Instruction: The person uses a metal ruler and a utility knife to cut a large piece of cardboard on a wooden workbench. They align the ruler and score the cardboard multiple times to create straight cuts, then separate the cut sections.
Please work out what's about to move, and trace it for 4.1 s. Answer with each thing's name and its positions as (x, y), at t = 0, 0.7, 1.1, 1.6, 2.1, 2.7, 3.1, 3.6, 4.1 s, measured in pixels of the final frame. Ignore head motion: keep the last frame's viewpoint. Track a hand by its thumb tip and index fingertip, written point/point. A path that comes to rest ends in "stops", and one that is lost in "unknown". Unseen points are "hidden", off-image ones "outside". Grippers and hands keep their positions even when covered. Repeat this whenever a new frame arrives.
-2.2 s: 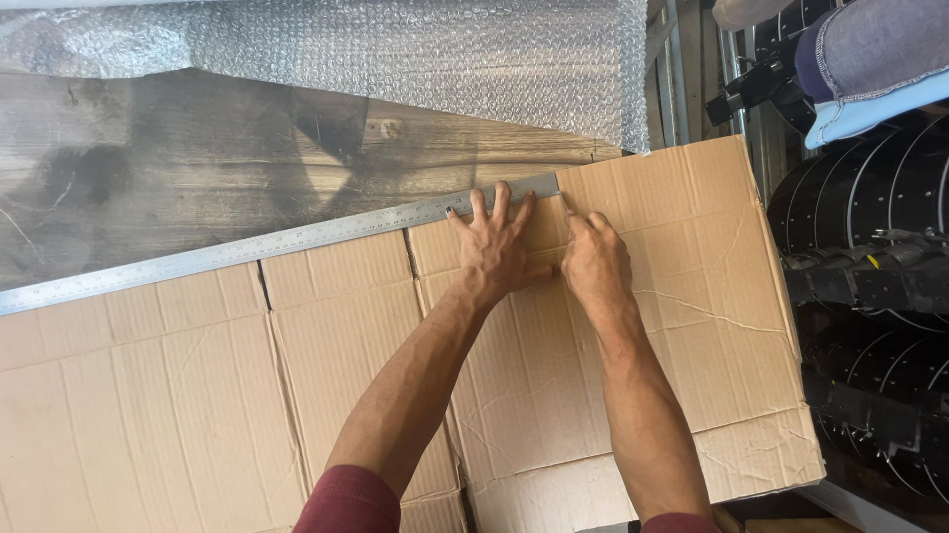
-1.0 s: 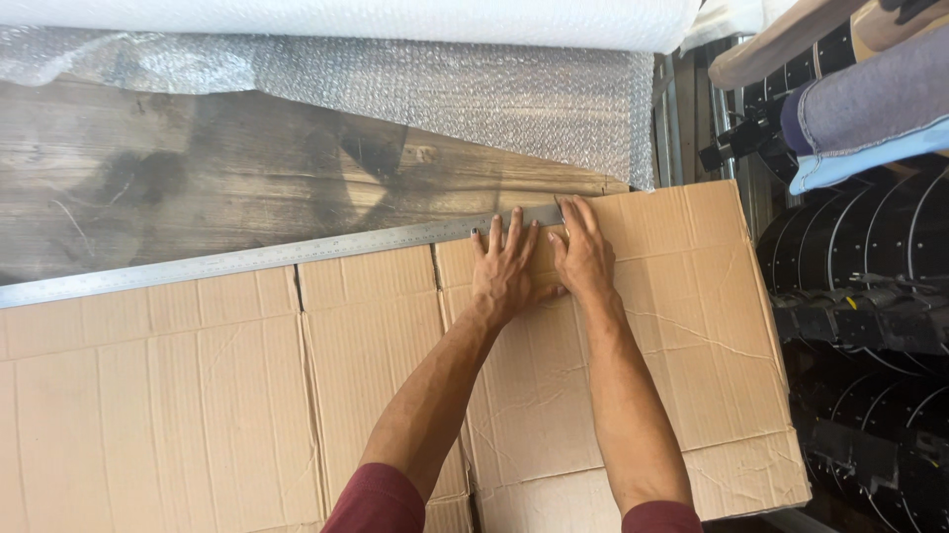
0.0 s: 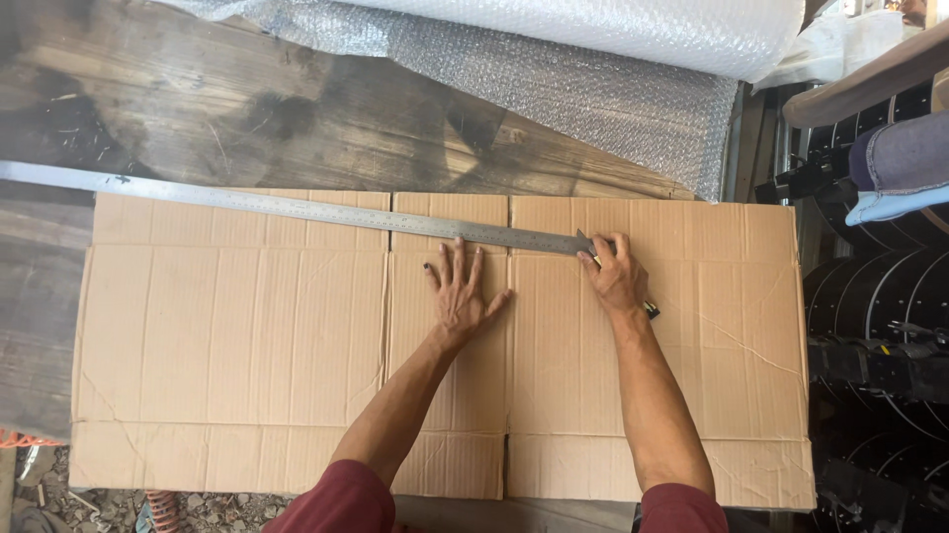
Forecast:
long metal ruler: (259, 204) (233, 189) (255, 199) (254, 207) (258, 226) (253, 227) (238, 232) (283, 215) (332, 249)
yellow and black utility knife: (605, 266) (555, 300) (520, 304) (433, 285) (425, 322) (429, 384) (382, 343) (428, 348) (471, 357)
large flattened cardboard box: (445, 348) (445, 348) (445, 348) (445, 348) (445, 348) (442, 342) (425, 339) (426, 311) (428, 321)
left hand: (512, 290)/(480, 249) (467, 321)/(446, 270) (402, 338)/(381, 291) (348, 370)/(339, 311) (347, 355)/(338, 298) (312, 360)/(294, 311) (269, 378)/(245, 320) (282, 334)/(265, 274) (295, 334)/(258, 257)
right hand: (580, 257)/(591, 239) (524, 289)/(551, 277) (496, 304)/(517, 296) (408, 298)/(431, 260) (398, 326)/(423, 320) (367, 331)/(398, 330) (346, 335)/(388, 331) (399, 337)/(432, 338) (447, 348)/(472, 355)

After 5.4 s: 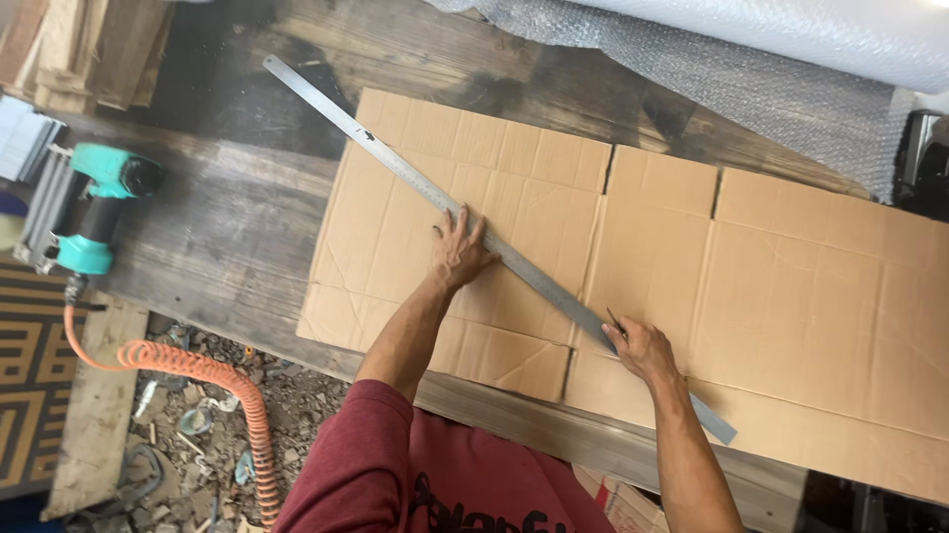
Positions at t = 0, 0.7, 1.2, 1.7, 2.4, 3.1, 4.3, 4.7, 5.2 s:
long metal ruler: (497, 247) (425, 218) (410, 233) (408, 236) (404, 222) (371, 192) (368, 198) (370, 192) (375, 180)
yellow and black utility knife: (624, 335) (545, 395) (504, 413) (485, 418) (420, 341) hidden (364, 284) (387, 167) (384, 176)
large flattened cardboard box: (630, 289) (630, 289) (630, 289) (630, 289) (615, 271) (610, 257) (582, 254) stops
left hand: (502, 257)/(482, 219) (453, 278)/(453, 244) (439, 278)/(403, 206) (430, 280)/(401, 204) (366, 209)/(341, 174) (364, 138)/(356, 127) (399, 139)/(395, 107) (394, 137)/(395, 109) (394, 135)/(406, 107)
right hand: (608, 329)/(621, 341) (522, 352)/(533, 370) (472, 375)/(492, 385) (449, 381)/(473, 391) (407, 333)/(422, 343) (350, 291)/(367, 294) (352, 234)/(359, 245) (381, 145)/(405, 131) (371, 166)/(379, 152)

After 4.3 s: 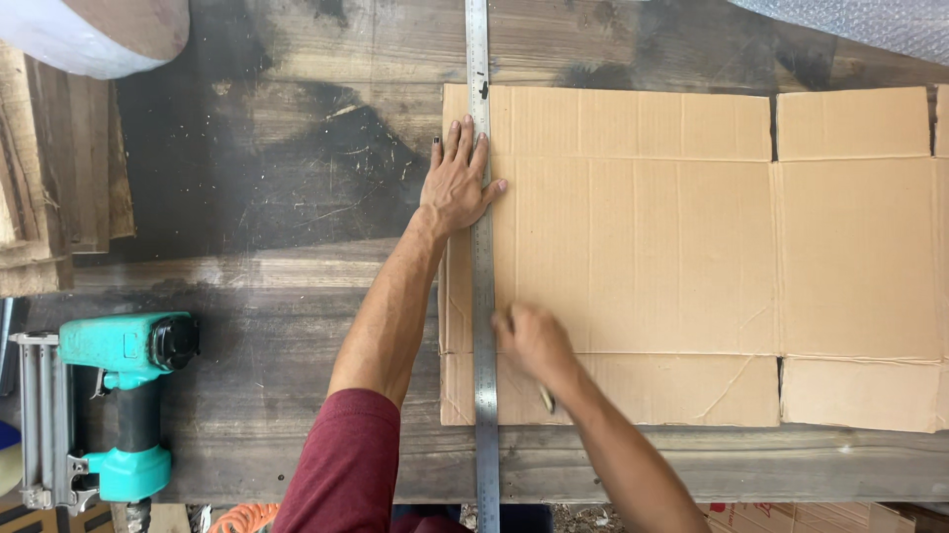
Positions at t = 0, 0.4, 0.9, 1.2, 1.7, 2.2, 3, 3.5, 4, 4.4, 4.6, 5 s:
long metal ruler: (483, 266) (483, 258) (489, 242) (494, 245) (492, 246) (492, 244) (490, 247) (491, 260) (489, 288) (490, 330) (488, 336) (489, 340)
yellow and black utility knife: (540, 388) (512, 225) (504, 235) (507, 236) (505, 236) (513, 243) (519, 244) (526, 246) (524, 361) (527, 394) stops
left hand: (511, 182)/(484, 139) (502, 181)/(485, 141) (498, 176)/(499, 135) (503, 163)/(500, 123) (501, 167)/(498, 125) (503, 167)/(501, 126) (501, 165)/(500, 129) (496, 265)/(500, 229) (487, 406)/(495, 331) (499, 416)/(501, 339) (496, 411)/(499, 358) (494, 450)/(499, 370)
right hand: (496, 326)/(504, 335) (502, 199)/(521, 170) (483, 226)/(487, 206) (484, 231)/(491, 210) (483, 233)/(488, 211) (499, 248)/(495, 222) (504, 268)/(496, 219) (518, 246)/(505, 217) (497, 411)/(508, 363) (491, 445)/(503, 393) (492, 438)/(498, 405) (495, 446)/(499, 403)

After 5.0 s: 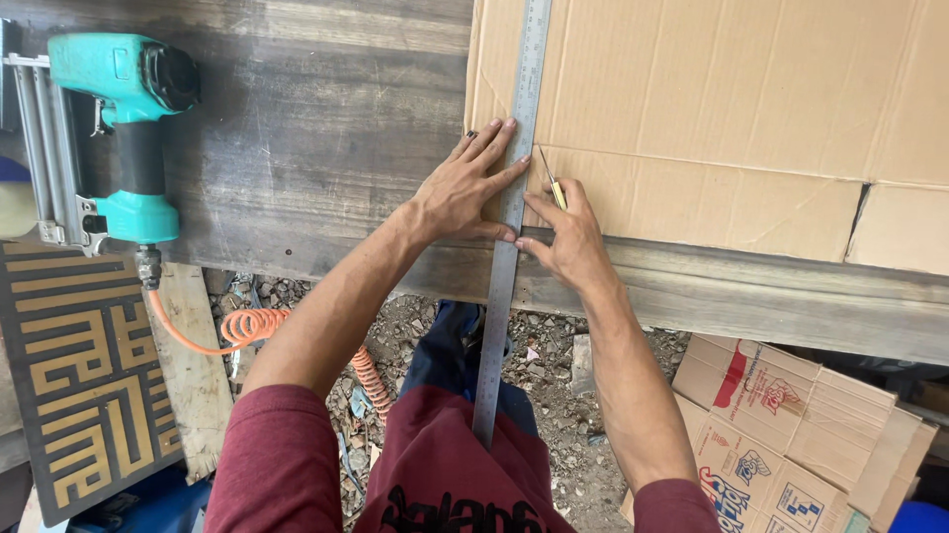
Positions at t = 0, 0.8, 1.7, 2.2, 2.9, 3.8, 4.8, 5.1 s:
long metal ruler: (523, 118) (527, 114) (525, 116) (526, 115) (527, 108) stops
left hand: (514, 247)/(530, 161) (517, 246)/(533, 161) (518, 247)/(534, 162) (518, 244)/(535, 160) (517, 245)/(531, 163) (507, 191)/(525, 128) stops

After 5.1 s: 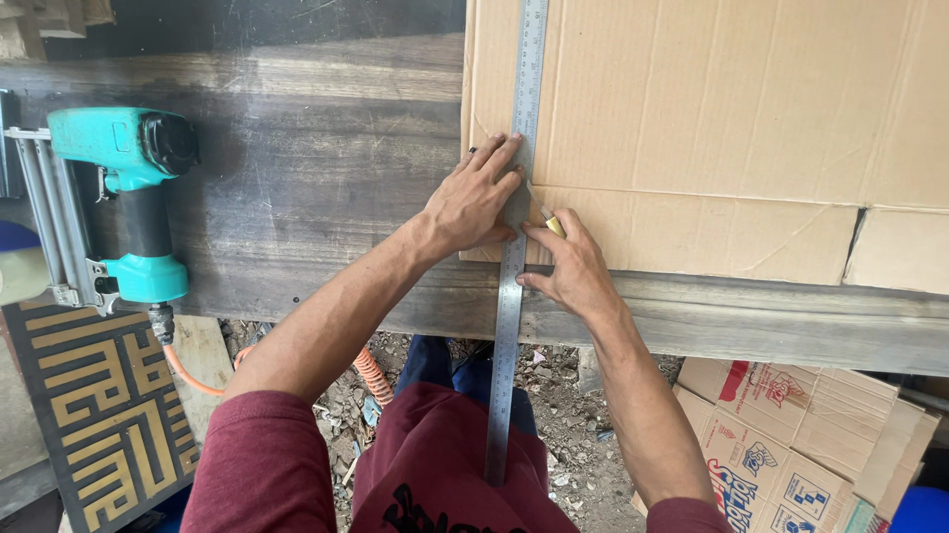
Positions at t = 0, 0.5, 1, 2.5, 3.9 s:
long metal ruler: (523, 148) (523, 147) (523, 148) (528, 74) (534, 21)
yellow and black utility knife: (553, 225) (556, 224) (554, 224) (539, 231) outside
left hand: (508, 240)/(520, 173) (509, 240)/(521, 172) (509, 239)/(519, 172) (550, 15)/outside outside
right hand: (521, 277)/(524, 227) (522, 279)/(525, 228) (522, 279)/(525, 227) (519, 282)/(525, 224) outside

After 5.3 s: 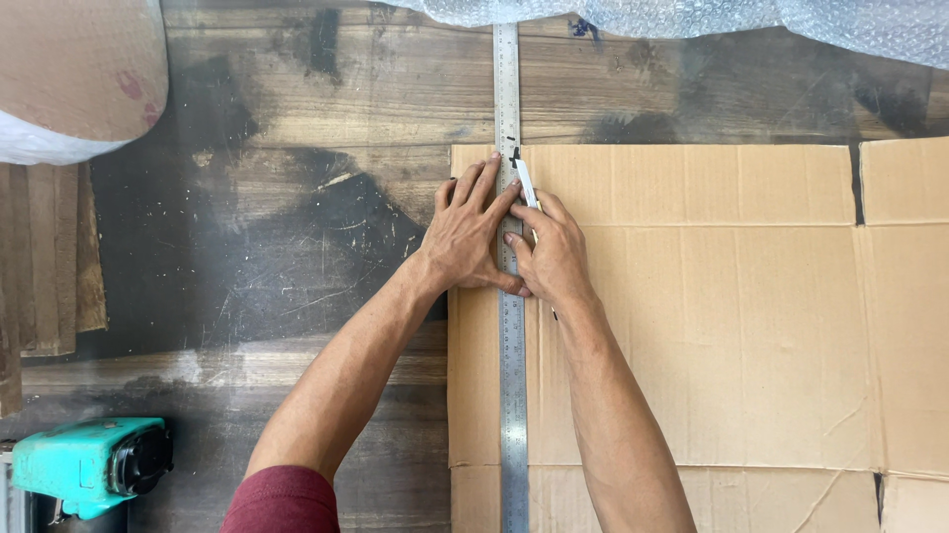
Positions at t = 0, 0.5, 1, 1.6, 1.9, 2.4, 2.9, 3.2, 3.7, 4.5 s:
long metal ruler: (512, 311) (511, 314) (512, 319) (510, 318) (509, 319) (509, 317) (508, 317) (510, 319) (514, 319) (514, 346)
yellow and black utility knife: (535, 222) (536, 224) (554, 229) (536, 191) (543, 196) (541, 201) (539, 210) (539, 225) (537, 273) (538, 327)
left hand: (530, 292)/(519, 184) (531, 297)/(518, 189) (530, 301)/(514, 201) (525, 302)/(512, 203) (515, 315)/(509, 203) (516, 315)/(511, 202) (509, 318)/(511, 203) (509, 318)/(511, 203) (508, 309)/(509, 233) (518, 375)/(508, 302)
right hand: (509, 235)/(508, 208) (511, 238)/(509, 211) (545, 224)/(562, 187) (532, 197)/(533, 172) (540, 190)/(539, 166) (533, 192)/(534, 168) (530, 195)/(526, 175) (528, 212)/(523, 193) (526, 252)/(520, 230) (530, 311)/(523, 287)

